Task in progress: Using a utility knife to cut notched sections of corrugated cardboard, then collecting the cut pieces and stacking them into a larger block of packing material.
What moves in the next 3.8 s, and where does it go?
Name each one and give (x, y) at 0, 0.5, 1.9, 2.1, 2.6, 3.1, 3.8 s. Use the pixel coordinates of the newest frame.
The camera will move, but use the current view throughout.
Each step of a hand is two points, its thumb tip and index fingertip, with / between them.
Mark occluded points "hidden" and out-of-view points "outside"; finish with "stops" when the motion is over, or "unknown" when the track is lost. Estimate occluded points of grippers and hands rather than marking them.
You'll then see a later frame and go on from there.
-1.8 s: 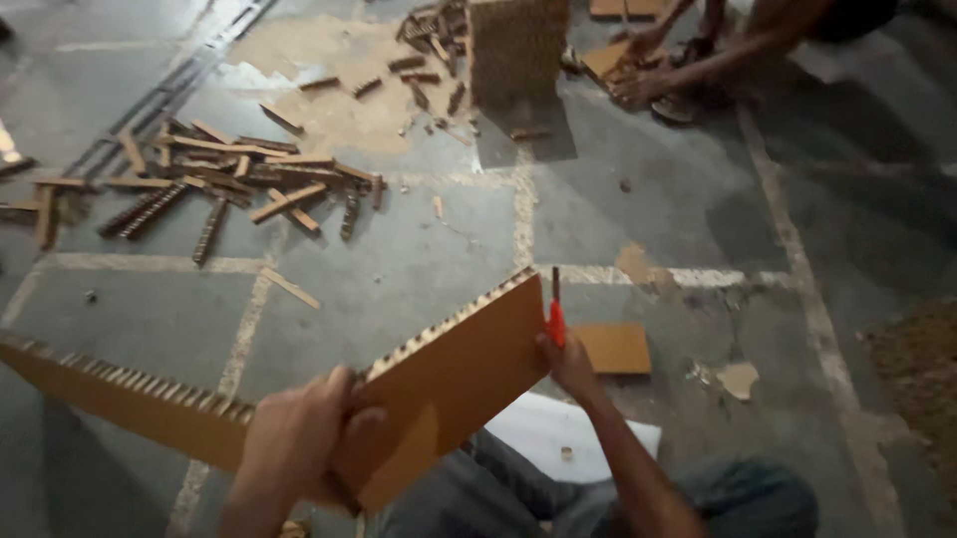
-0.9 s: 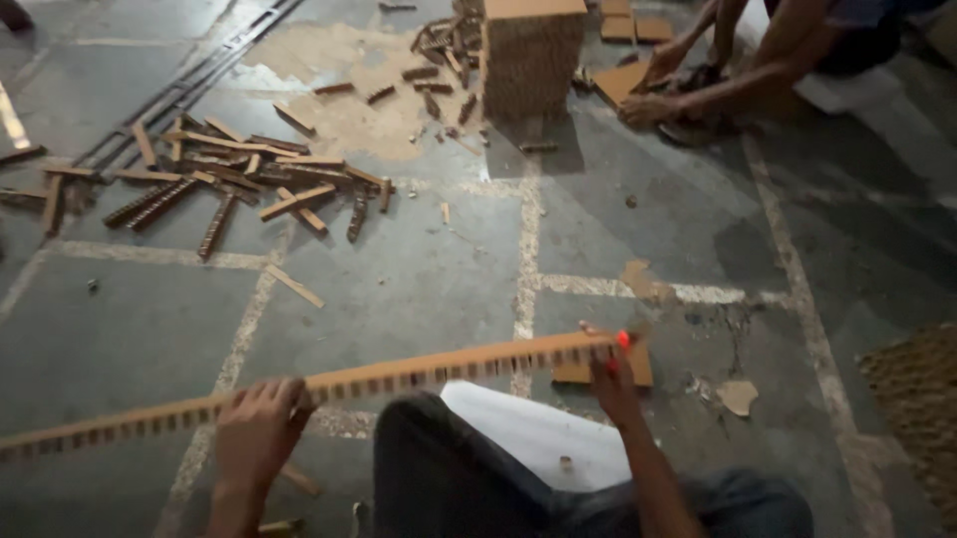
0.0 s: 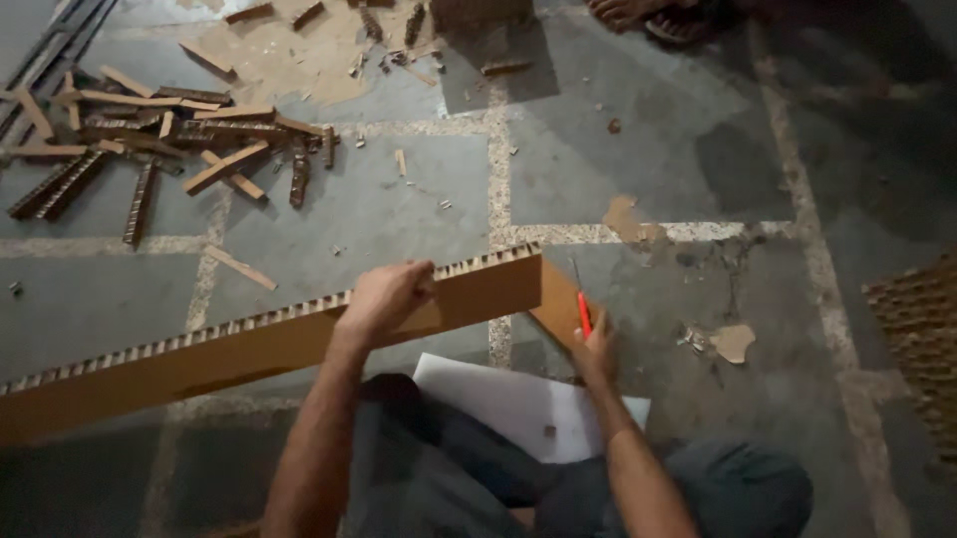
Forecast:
long honeycomb cardboard strip: (254, 351) (241, 353) (224, 369) (226, 368) (214, 374) (228, 369) (196, 385)
orange utility knife: (583, 312) (546, 307) (521, 319) (522, 318) (515, 309) (525, 352) (580, 287)
small cardboard block: (558, 306) (517, 328) (493, 360) stops
left hand: (425, 292)/(425, 278) (423, 287)/(423, 277) (461, 298)/(449, 283) (462, 297)/(450, 282) (462, 299)/(450, 285) (458, 290)/(447, 273) (449, 295)/(446, 286)
right hand: (578, 330)/(600, 309) (540, 325)/(554, 312) (524, 356)/(528, 314) (523, 355)/(528, 312) (517, 349)/(520, 307) (531, 377)/(529, 334) (563, 305)/(587, 294)

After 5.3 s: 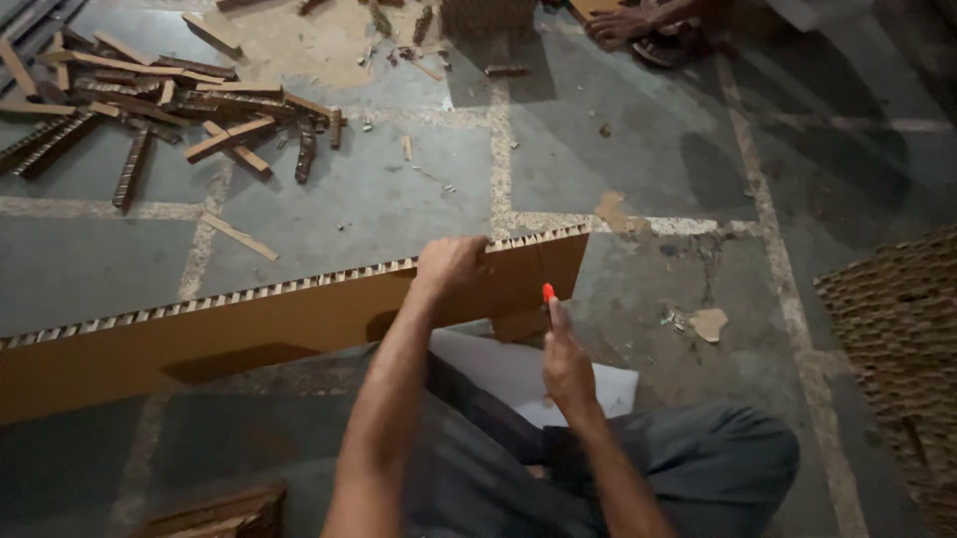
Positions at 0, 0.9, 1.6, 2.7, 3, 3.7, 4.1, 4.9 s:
long honeycomb cardboard strip: (284, 323) (299, 306) (246, 335) (291, 312) (252, 322) (282, 324) (286, 319) (267, 329)
orange utility knife: (549, 297) (535, 298) (607, 308) (528, 314) (533, 318) (528, 276) (526, 268) (584, 294)
rectangular cardboard piece: hidden hidden hidden hidden (544, 241) (560, 175) stops
left hand: (490, 269)/(484, 250) (484, 254)/(481, 244) (445, 272)/(438, 262) (487, 250)/(480, 240) (479, 249)/(477, 238) (485, 257)/(475, 246) (487, 256)/(478, 242) (462, 260)/(455, 250)
right hand: (550, 336)/(560, 296) (533, 328)/(537, 290) (592, 331)/(612, 297) (528, 341)/(528, 306) (550, 344)/(550, 308) (532, 315)/(534, 274) (528, 306)/(529, 266) (573, 320)/(591, 282)

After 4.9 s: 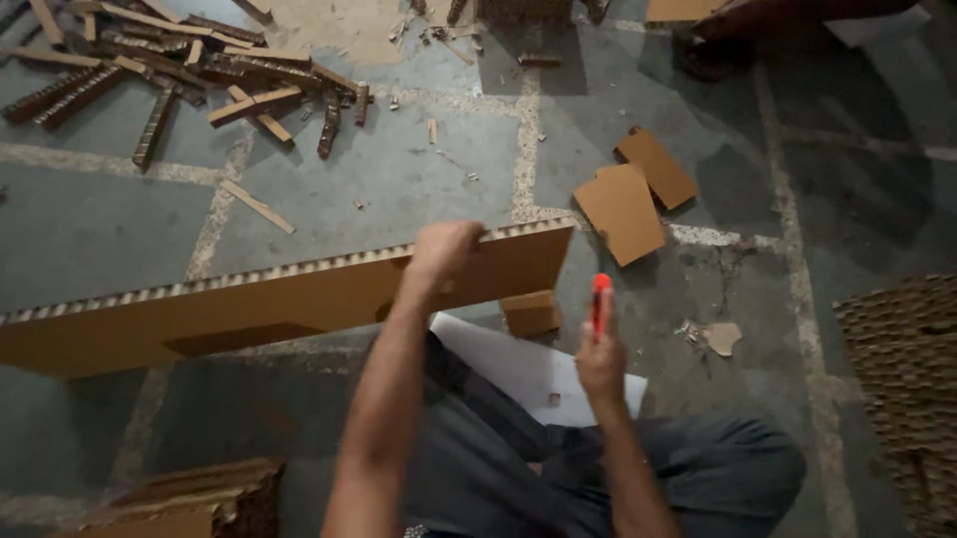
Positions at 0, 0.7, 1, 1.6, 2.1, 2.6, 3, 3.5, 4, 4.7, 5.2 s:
long honeycomb cardboard strip: (277, 306) (306, 302) (309, 299) (309, 292) (275, 312) (317, 296) (322, 293) (322, 288) (303, 295) (364, 289) (360, 290)
orange utility knife: (601, 299) (545, 270) (547, 266) (537, 318) (617, 318) (544, 273) (537, 263) (526, 317) (629, 303) (539, 270) (530, 330)
rectangular cardboard piece: hidden hidden hidden hidden (687, 209) (714, 229) stops
rectangular cardboard piece: hidden hidden hidden hidden hidden hidden hidden hidden (658, 181) (659, 205) (659, 205)
left hand: (479, 253)/(472, 242) (510, 257)/(503, 238) (511, 254)/(504, 235) (508, 242)/(503, 231) (445, 263)/(444, 251) (500, 249)/(491, 234) (498, 248)/(493, 232) (497, 240)/(490, 226) (442, 250)/(435, 242) (497, 253)/(489, 235) (494, 246)/(490, 234)
right hand: (588, 324)/(610, 287) (542, 308)/(550, 268) (542, 306)/(551, 265) (537, 341)/(534, 302) (605, 338)/(620, 303) (542, 312)/(551, 271) (536, 300)/(541, 257) (534, 341)/(532, 304) (612, 325)/(635, 291) (536, 307)/(543, 266) (535, 348)/(535, 312)

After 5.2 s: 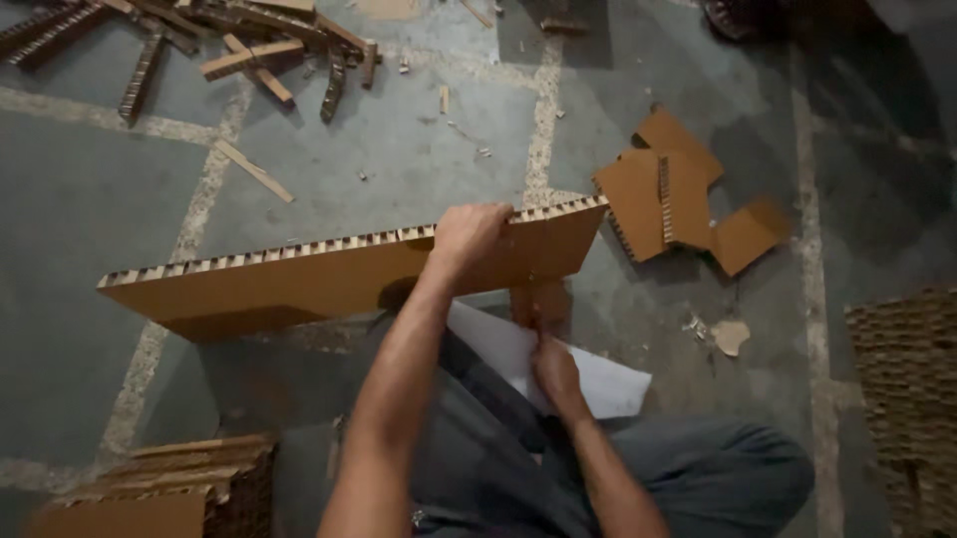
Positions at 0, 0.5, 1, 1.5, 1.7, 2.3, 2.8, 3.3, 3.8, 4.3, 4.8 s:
long honeycomb cardboard strip: (363, 273) (338, 280) (411, 267) (410, 263) (373, 278) (416, 273) (438, 253) (437, 248) (418, 261) (361, 218) (469, 249)
orange utility knife: (537, 317) (641, 304) (560, 265) (557, 263) (544, 327) (621, 301) (560, 257) (543, 275) (568, 300) (541, 300) (639, 297)
rectangular cardboard piece: hidden hidden hidden hidden (578, 257) (682, 302) stops
rectangular cardboard piece: hidden hidden hidden hidden hidden hidden hidden hidden (579, 214) (554, 212) (627, 172)
left hand: (509, 232)/(505, 218) (449, 244)/(444, 235) (518, 234)/(513, 225) (519, 240)/(516, 224) (519, 229)/(520, 222) (486, 240)/(491, 230) (513, 226)/(518, 214) (513, 214)/(516, 206) (458, 249)/(454, 229) (391, 208)/(393, 200) (500, 229)/(499, 225)
right hand: (540, 336)/(543, 299) (620, 323)/(647, 291) (555, 304)/(568, 262) (552, 311)/(560, 268) (544, 352)/(545, 314) (604, 326)/(632, 290) (551, 295)/(566, 256) (549, 305)/(547, 269) (565, 324)/(564, 287) (546, 323)/(546, 289) (619, 313)/(653, 286)

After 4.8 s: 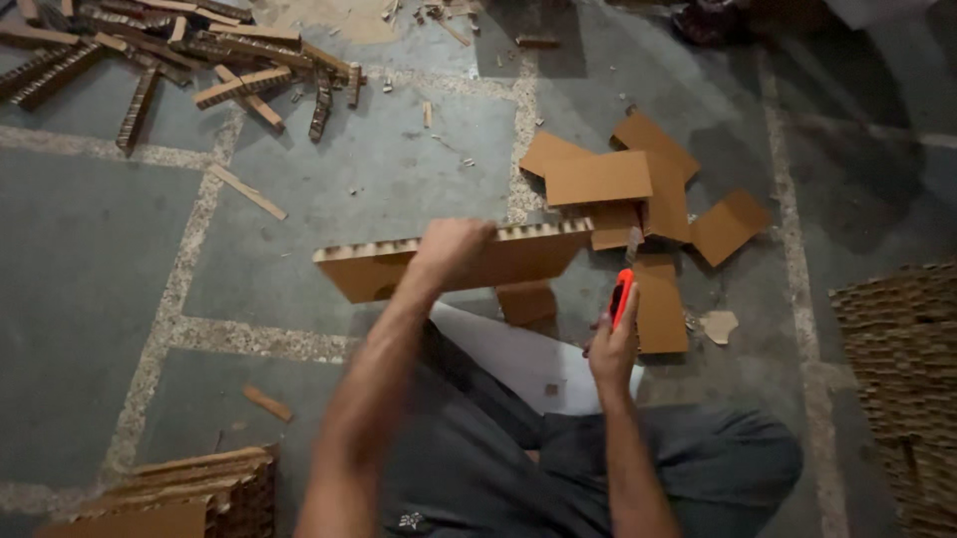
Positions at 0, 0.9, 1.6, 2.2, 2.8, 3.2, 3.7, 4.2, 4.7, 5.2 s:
long honeycomb cardboard strip: (455, 262) (466, 258) (465, 258) (444, 261) (477, 274) (495, 260) (504, 258) stops
orange utility knife: (622, 293) (546, 252) (542, 249) (541, 315) (621, 299) (586, 295) (553, 269) (554, 256) (551, 256) (548, 261)
rectangular cardboard piece: hidden hidden hidden (577, 249) (681, 285) (680, 328) stops
left hand: (482, 240)/(481, 236) (496, 238)/(498, 225) (492, 240)/(493, 223) (495, 227)/(498, 217) (516, 249)/(516, 225) (498, 237)/(498, 232) stops
right hand: (605, 310)/(633, 280) (543, 292)/(550, 250) (540, 291)/(548, 247) (542, 335)/(542, 315) (606, 324)/(631, 290) (577, 319)/(597, 279) (551, 307)/(558, 264) (551, 295)/(558, 252) (548, 296)/(555, 252) (544, 304)/(552, 263)

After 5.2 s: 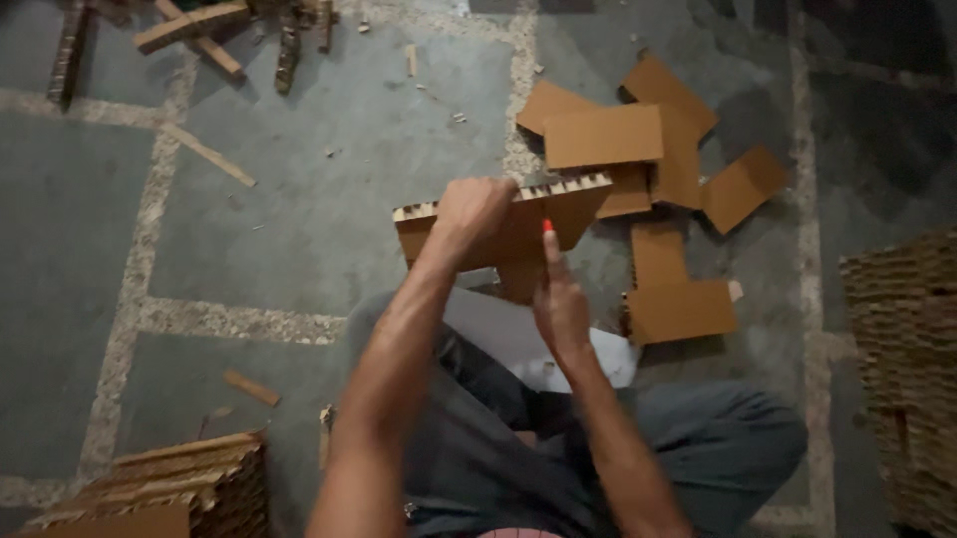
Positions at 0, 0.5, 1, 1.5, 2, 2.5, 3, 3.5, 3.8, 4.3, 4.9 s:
long honeycomb cardboard strip: (499, 227) (498, 222) (500, 212) (499, 221) (466, 231) (467, 228) (474, 230) (520, 223) (529, 224) (535, 221) (496, 227)
orange utility knife: (549, 232) (543, 236) (545, 236) (542, 248) (527, 297) (551, 279) (573, 278) (621, 264) (557, 251) (549, 229) (539, 289)
rectangular cardboard piece: hidden hidden hidden hidden (576, 216) (575, 195) (613, 174) stops
left hand: (501, 201)/(502, 196) (502, 211)/(497, 194) (504, 197)/(504, 183) (503, 207)/(500, 187) (499, 192)/(501, 184) (503, 202)/(498, 191) (516, 224)/(509, 199) (487, 209)/(484, 202) (499, 202)/(499, 194) (506, 198)/(506, 191) (486, 200)/(489, 188)
right hand: (543, 277)/(553, 234) (544, 281)/(546, 234) (543, 283)/(548, 235) (543, 286)/(545, 236) (535, 325)/(531, 282) (558, 289)/(561, 260) (575, 293)/(578, 257) (602, 285)/(629, 254) (551, 290)/(566, 250) (542, 271)/(554, 228) (541, 315)/(547, 280)

